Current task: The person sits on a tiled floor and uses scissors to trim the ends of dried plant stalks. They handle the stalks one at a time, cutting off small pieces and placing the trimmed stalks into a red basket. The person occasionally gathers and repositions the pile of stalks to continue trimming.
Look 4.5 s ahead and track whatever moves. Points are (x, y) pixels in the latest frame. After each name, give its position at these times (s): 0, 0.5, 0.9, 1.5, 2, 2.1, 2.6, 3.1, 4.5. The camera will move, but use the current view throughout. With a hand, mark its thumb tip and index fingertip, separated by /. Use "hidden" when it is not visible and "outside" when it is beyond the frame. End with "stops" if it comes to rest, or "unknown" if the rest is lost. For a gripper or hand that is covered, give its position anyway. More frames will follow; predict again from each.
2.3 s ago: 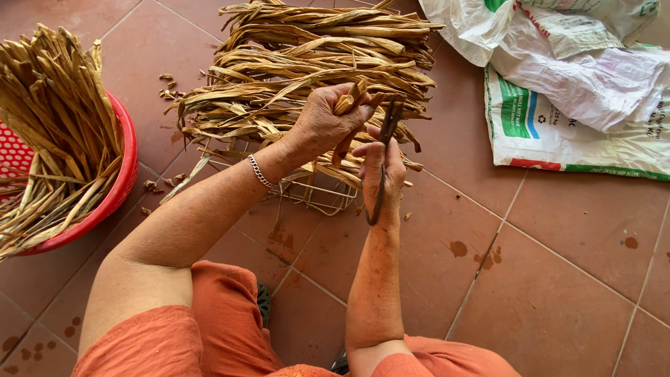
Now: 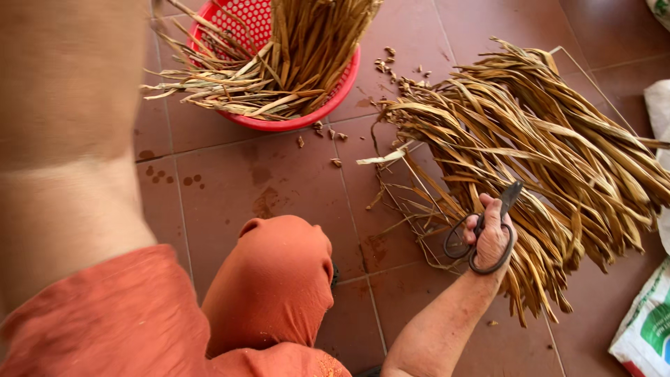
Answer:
black metal scissors: (489, 225) (491, 252) (490, 258) (514, 235) (588, 278) (602, 310) outside (540, 359) outside
red plastic basket: (275, 58) (275, 58) (275, 58) (269, 72) (262, 111) stops
bunch of dried stalks: hidden hidden hidden hidden hidden hidden (494, 281) (530, 284) (521, 249)
right hand: (500, 201)/(483, 198) (500, 226)/(486, 219) (496, 234)/(485, 226) (524, 211)/(511, 199) (590, 258)/(568, 248) (646, 303)/(581, 274) outside (571, 360)/(531, 324) outside/(592, 365)

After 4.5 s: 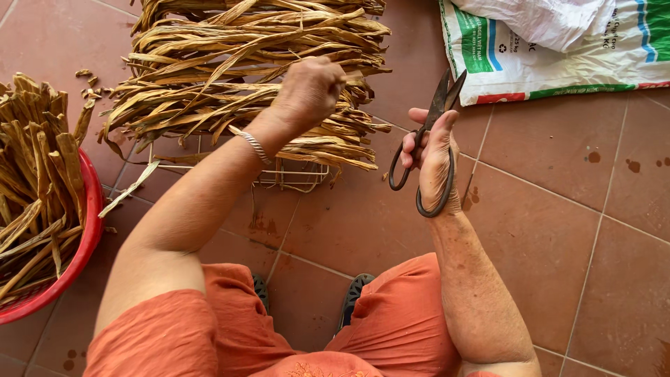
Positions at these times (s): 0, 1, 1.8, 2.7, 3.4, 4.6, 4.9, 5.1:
black metal scissors: (430, 138) (373, 142) (371, 142) (369, 149) (452, 136) (377, 148) (378, 147) (391, 142)
bunch of dried stalks: (319, 92) (319, 118) (320, 119) (320, 108) (331, 154) (332, 103) (335, 109) (336, 111)
left hand: (337, 82)/(335, 84) (332, 96)/(346, 120) (338, 91)/(345, 99) (356, 99)/(349, 109) (355, 165)/(357, 159) (358, 98)/(358, 102) (358, 104)/(359, 109) (358, 97)/(360, 105)
right hand: (458, 115)/(413, 116) (344, 153)/(348, 131) (363, 130)/(352, 127) (381, 123)/(353, 143) (483, 114)/(435, 114) (370, 126)/(360, 131) (375, 128)/(361, 139) (403, 120)/(375, 133)

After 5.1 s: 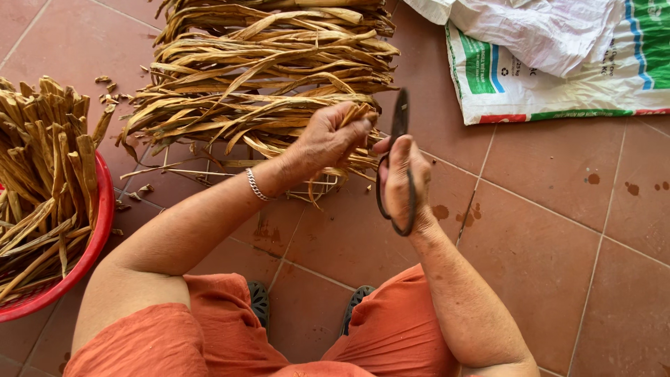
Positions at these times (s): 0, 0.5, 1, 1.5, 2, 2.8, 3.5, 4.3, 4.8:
black metal scissors: (398, 159) (442, 157) (448, 156) (416, 144) (385, 157) (382, 158) (380, 161) (460, 150) (456, 154)
bunch of dried stalks: (345, 128) (328, 173) (351, 152) (343, 147) (334, 124) (336, 127) (333, 129) (345, 141) (356, 149)
left hand: (367, 115)/(369, 123) (355, 185)/(347, 184) (365, 159)/(360, 154) (364, 142)/(358, 147) (361, 105)/(360, 105) (366, 110)/(363, 117) (365, 111)/(358, 122) (368, 145)/(368, 132) (374, 155)/(370, 155)
right hand: (410, 138)/(382, 150) (471, 139)/(422, 141) (465, 138)/(428, 140) (382, 140)/(395, 122) (365, 143)/(365, 131) (374, 145)/(369, 142) (374, 151)/(367, 146) (493, 133)/(447, 127) (481, 136)/(439, 132)

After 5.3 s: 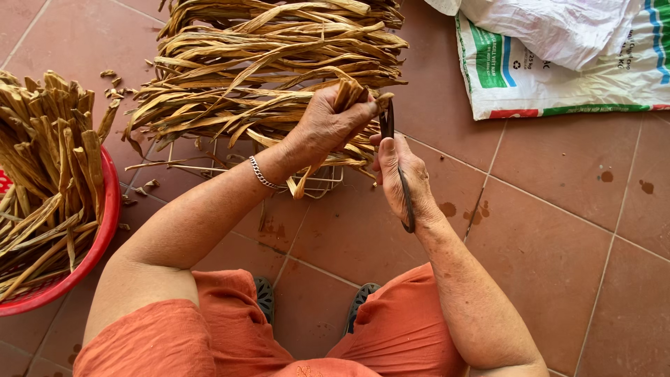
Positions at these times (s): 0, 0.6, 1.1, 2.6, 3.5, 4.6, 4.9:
black metal scissors: (394, 159) (390, 159) (433, 152) (450, 140) (443, 136) (405, 145) (396, 150)
bunch of dried stalks: (341, 115) (342, 115) (338, 118) (362, 137) (360, 137) (348, 117) (347, 118)
left hand: (372, 103)/(370, 114) (373, 107)/(363, 120) (369, 105)/(357, 119) (387, 136)/(392, 119) (391, 140)/(386, 134) (376, 98)/(372, 108) (375, 99)/(376, 109)
right hand: (386, 139)/(375, 142) (386, 140)/(372, 149) (461, 127)/(415, 137) (413, 134)/(432, 111) (404, 133)/(423, 110) (398, 127)/(383, 121) (391, 133)/(374, 133)

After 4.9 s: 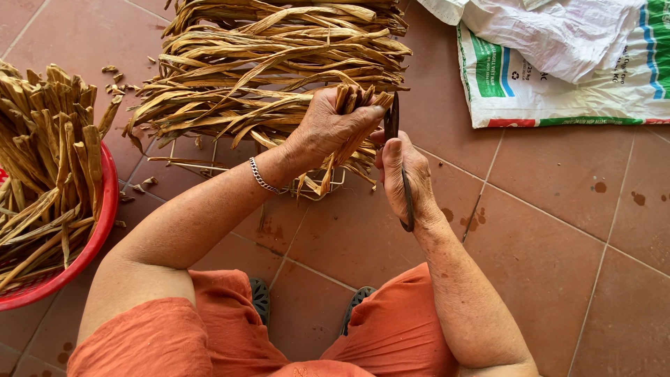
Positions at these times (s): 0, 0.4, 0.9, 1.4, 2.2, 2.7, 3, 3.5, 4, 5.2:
black metal scissors: (397, 157) (394, 159) (390, 160) (413, 148) (331, 149) (338, 125) (348, 118) (358, 123) (371, 134) (433, 146)
bunch of dried stalks: (350, 124) (346, 122) (343, 121) (330, 101) hidden hidden hidden (10, 141) (29, 172) hidden
left hand: (378, 107)/(378, 116) (378, 110)/(370, 124) (375, 111)/(370, 121) (356, 67)/(363, 84) unknown
right hand: (393, 141)/(375, 139) (388, 147)/(380, 145) (387, 149)/(377, 139) (410, 120)/(394, 136) (326, 139)/(326, 101) (327, 132)/(338, 93) (332, 129)/(345, 91) (341, 134)/(351, 93) (356, 144)/(363, 104) (418, 129)/(414, 134)

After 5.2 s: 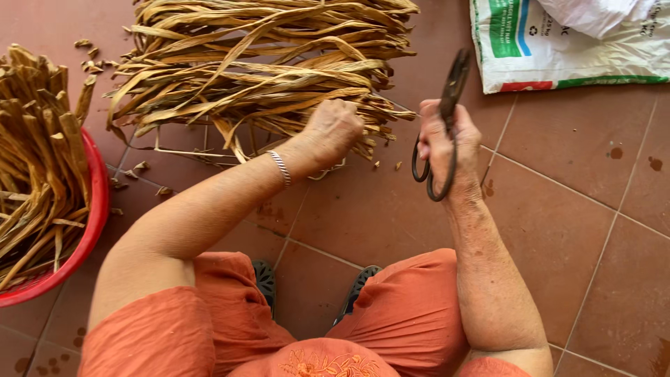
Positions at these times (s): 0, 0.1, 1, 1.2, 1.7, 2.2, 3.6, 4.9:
black metal scissors: (444, 124) (437, 132) (435, 113) (432, 109) (390, 129) (386, 134) (484, 130) (416, 137)
bunch of dried stalks: (319, 124) (360, 124) (356, 137) (346, 126) (324, 117) (326, 125) (336, 131) (362, 103)
left hand: (346, 134)/(343, 132) (357, 124)/(354, 123) (380, 122)/(383, 128) (370, 105)/(373, 113) (359, 72)/(372, 74) (367, 82)/(373, 94) (363, 127)/(364, 125) (398, 95)/(397, 102)
right hand: (428, 106)/(423, 110) (413, 128)/(417, 124) (398, 114)/(412, 86) (400, 112)/(411, 84) (388, 113)/(367, 104) (379, 122)/(366, 107) (523, 108)/(468, 98) (418, 119)/(395, 122)

